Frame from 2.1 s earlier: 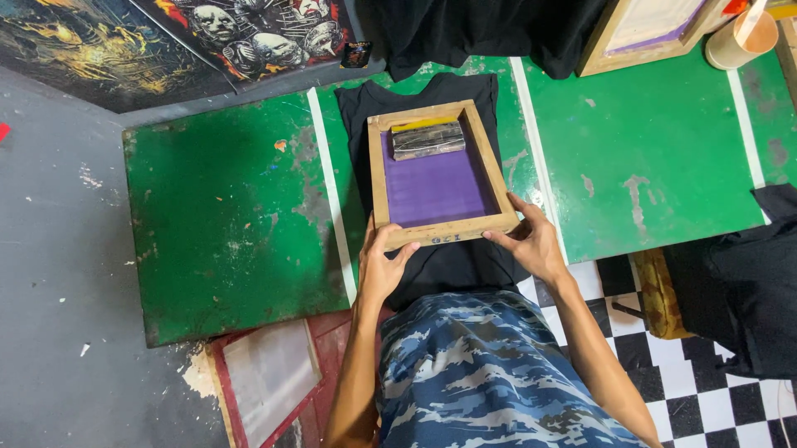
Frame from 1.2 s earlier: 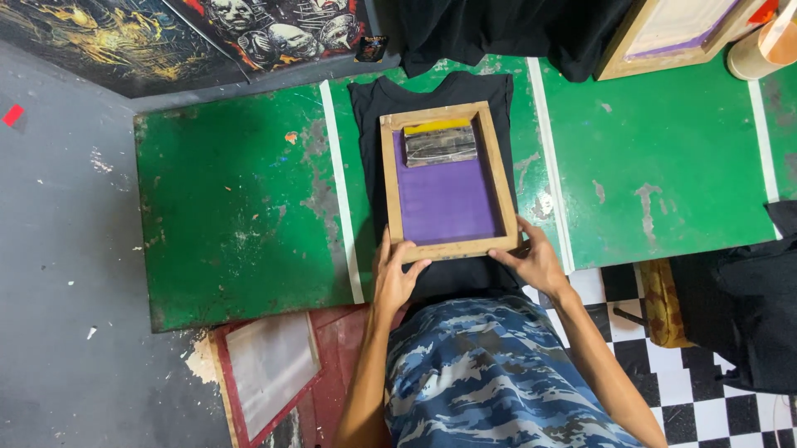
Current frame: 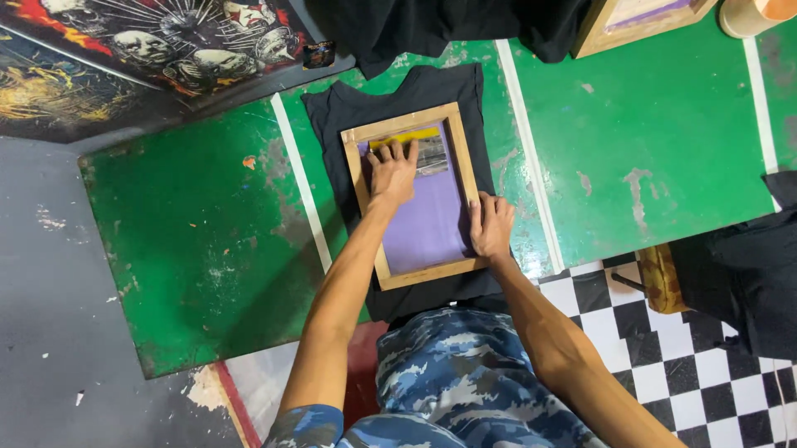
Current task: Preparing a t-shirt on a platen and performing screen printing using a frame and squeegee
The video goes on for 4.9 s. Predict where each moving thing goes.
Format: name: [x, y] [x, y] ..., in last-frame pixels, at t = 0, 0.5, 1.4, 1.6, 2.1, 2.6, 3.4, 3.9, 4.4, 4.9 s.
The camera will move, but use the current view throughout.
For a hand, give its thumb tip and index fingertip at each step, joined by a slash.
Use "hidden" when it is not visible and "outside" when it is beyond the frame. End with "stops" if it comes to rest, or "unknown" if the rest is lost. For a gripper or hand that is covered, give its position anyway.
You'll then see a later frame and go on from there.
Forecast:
small squeegee with yellow blade: [408, 154] [414, 162] [400, 150] [401, 163] [414, 215] [407, 162] [408, 158] [421, 252] [407, 157] [413, 215]
left hand: [404, 177]/[414, 140] [415, 172]/[416, 149] [401, 164]/[402, 138] [402, 177]/[403, 149] [417, 233]/[416, 201] [407, 174]/[408, 149] [409, 165]/[410, 144] [423, 259]/[425, 236] [407, 168]/[408, 143] [418, 225]/[418, 201]

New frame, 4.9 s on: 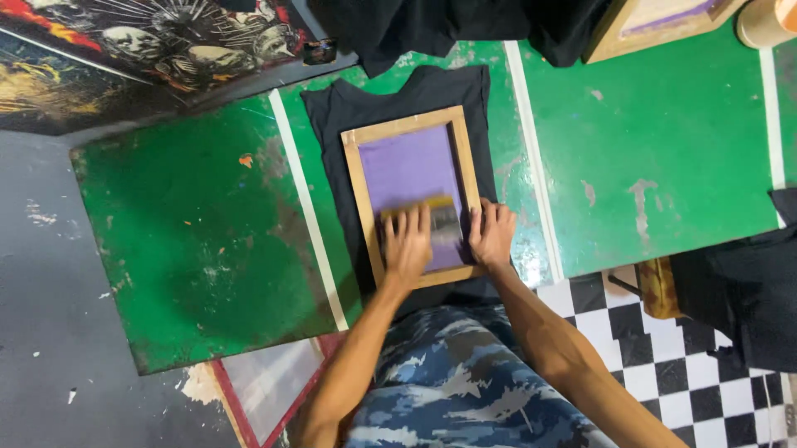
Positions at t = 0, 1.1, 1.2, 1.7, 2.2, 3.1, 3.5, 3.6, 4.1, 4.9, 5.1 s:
small squeegee with yellow blade: [418, 219] [404, 170] [404, 170] [406, 168] [404, 159] [403, 155] [403, 156] [402, 153] [405, 153] [426, 252] [419, 205]
left hand: [423, 229]/[424, 205] [419, 296]/[402, 275] [406, 297]/[396, 280] [406, 294]/[389, 272] [399, 283]/[352, 257] [400, 286]/[384, 267] [406, 288]/[392, 275] [406, 289]/[390, 275] [409, 185]/[411, 140] [435, 254]/[433, 235] [425, 208]/[424, 187]
right hand: [474, 210]/[479, 200] [466, 235]/[481, 212] [460, 268]/[473, 235] [482, 287]/[482, 267] [486, 269]/[512, 229] [485, 273]/[510, 232] [471, 281]/[491, 246] [477, 279]/[491, 241] [474, 195]/[481, 193] stops

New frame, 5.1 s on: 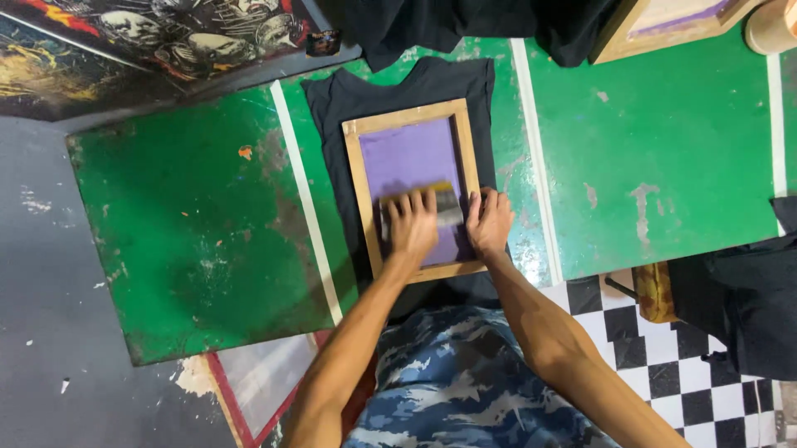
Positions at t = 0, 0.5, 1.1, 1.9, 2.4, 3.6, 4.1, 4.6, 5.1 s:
small squeegee with yellow blade: [420, 208] [417, 196] [415, 153] [416, 158] [420, 195] [426, 244] [414, 145] [412, 151] [412, 151]
left hand: [425, 210]/[424, 189] [426, 192]/[423, 181] [422, 156]/[421, 142] [421, 169]/[422, 142] [428, 193]/[427, 180] [432, 250]/[433, 223] [419, 150]/[421, 126] [433, 259]/[421, 225] [409, 286]/[398, 269]
right hand: [474, 195]/[480, 192] [475, 192]/[482, 191] [475, 193]/[483, 191] [476, 194]/[484, 192] [476, 193]/[484, 192] [476, 192]/[484, 189] [477, 190]/[484, 190] [476, 189]/[483, 188] [459, 275]/[473, 229]

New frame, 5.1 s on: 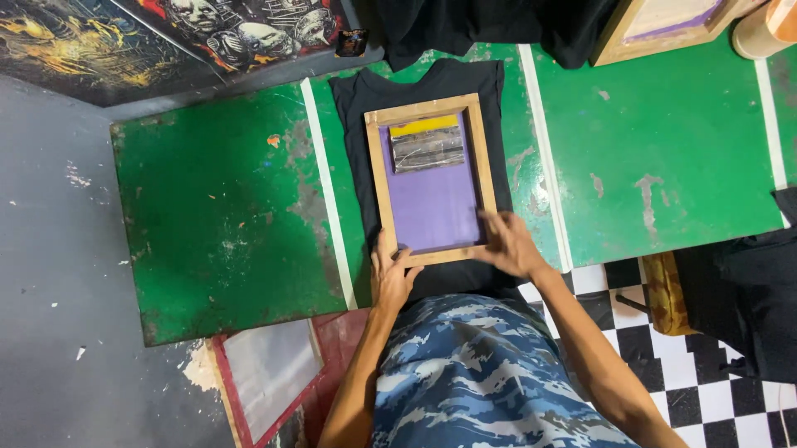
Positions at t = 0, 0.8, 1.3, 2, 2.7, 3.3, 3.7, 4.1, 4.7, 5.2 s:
left hand: [421, 267]/[411, 250] [416, 248]/[400, 232] [414, 244]/[397, 228] [416, 248]/[400, 234] [425, 224]/[410, 204] [432, 168]/[431, 124] [425, 152]/[431, 130] [429, 157]/[432, 136] [434, 164]/[436, 137] [433, 167]/[434, 144]
right hand: [470, 252]/[483, 210] [486, 240]/[510, 196] [487, 235]/[512, 196] [486, 240]/[512, 197] [477, 210]/[496, 194] [484, 173]/[493, 172] stops

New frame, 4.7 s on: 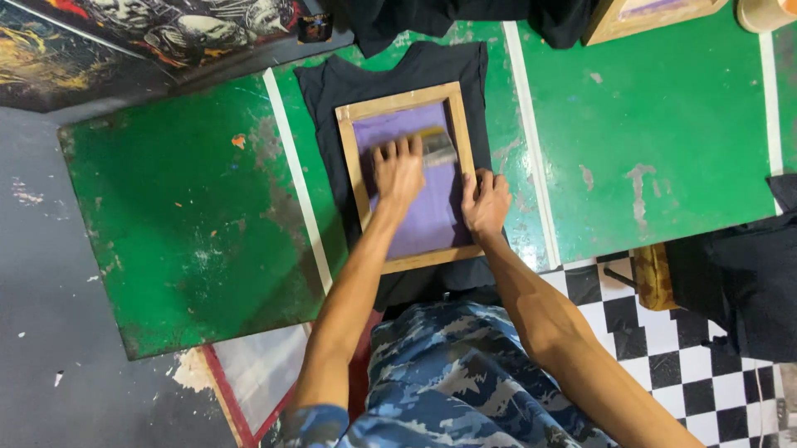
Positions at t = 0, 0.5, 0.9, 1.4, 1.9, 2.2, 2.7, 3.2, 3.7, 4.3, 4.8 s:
small squeegee with yellow blade: [412, 151] [412, 158] [422, 226] [405, 150] [420, 210] [413, 141] [430, 243] [406, 140] [421, 234] [402, 152] [407, 153]
left hand: [412, 165]/[414, 137] [411, 168]/[411, 144] [422, 239]/[425, 209] [407, 164]/[407, 138] [419, 226]/[423, 194] [413, 153]/[415, 125] [430, 248]/[433, 227] [406, 154]/[408, 127] [422, 247]/[426, 217] [407, 199]/[407, 152] [401, 277]/[385, 264]
right hand: [466, 175]/[476, 175] [466, 175]/[477, 174] [467, 177]/[477, 176] [465, 178]/[477, 177] [466, 179]/[477, 176] [466, 177]/[477, 176] [466, 178]/[477, 177] [472, 176]/[477, 176] [469, 177]/[474, 176] [468, 181]/[474, 179] [449, 260]/[467, 211]

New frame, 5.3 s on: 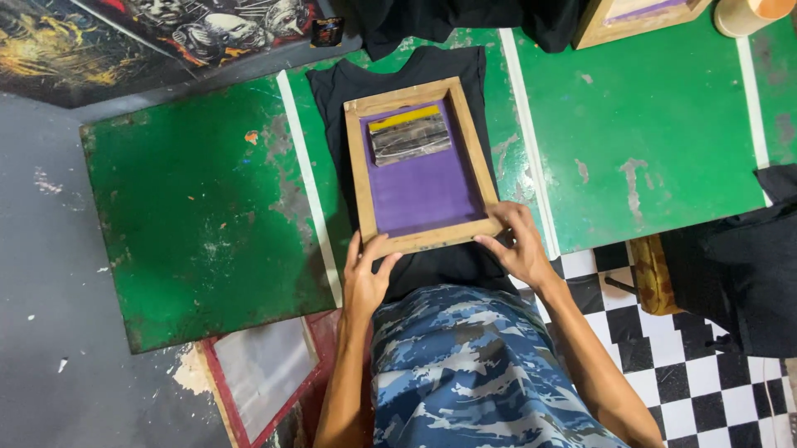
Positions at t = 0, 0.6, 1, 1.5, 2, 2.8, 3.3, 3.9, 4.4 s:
small wooden screen frame with purple mesh: [420, 168] [420, 160] [421, 161] [417, 173] [418, 174] [486, 178] [587, 163] [591, 154] [610, 154]
small squeegee with yellow blade: [408, 134] [404, 119] [406, 121] [409, 133] [410, 135] [478, 135] [576, 120] [584, 114] [601, 114]
left hand: [397, 255]/[384, 236] [390, 236]/[377, 217] [393, 240]/[379, 221] [402, 253]/[389, 236] [382, 198]/[365, 193] [449, 203]/[432, 197] [546, 184]/[530, 178] [548, 177]/[529, 173] [546, 186]/[525, 181]
right hand: [474, 238]/[486, 209] [476, 219]/[494, 193] [477, 224]/[498, 189] [465, 241]/[489, 199] [466, 181]/[481, 173] [538, 189]/[552, 189] [628, 174]/[635, 174] [635, 165]/[638, 167] [637, 157]/[641, 158]

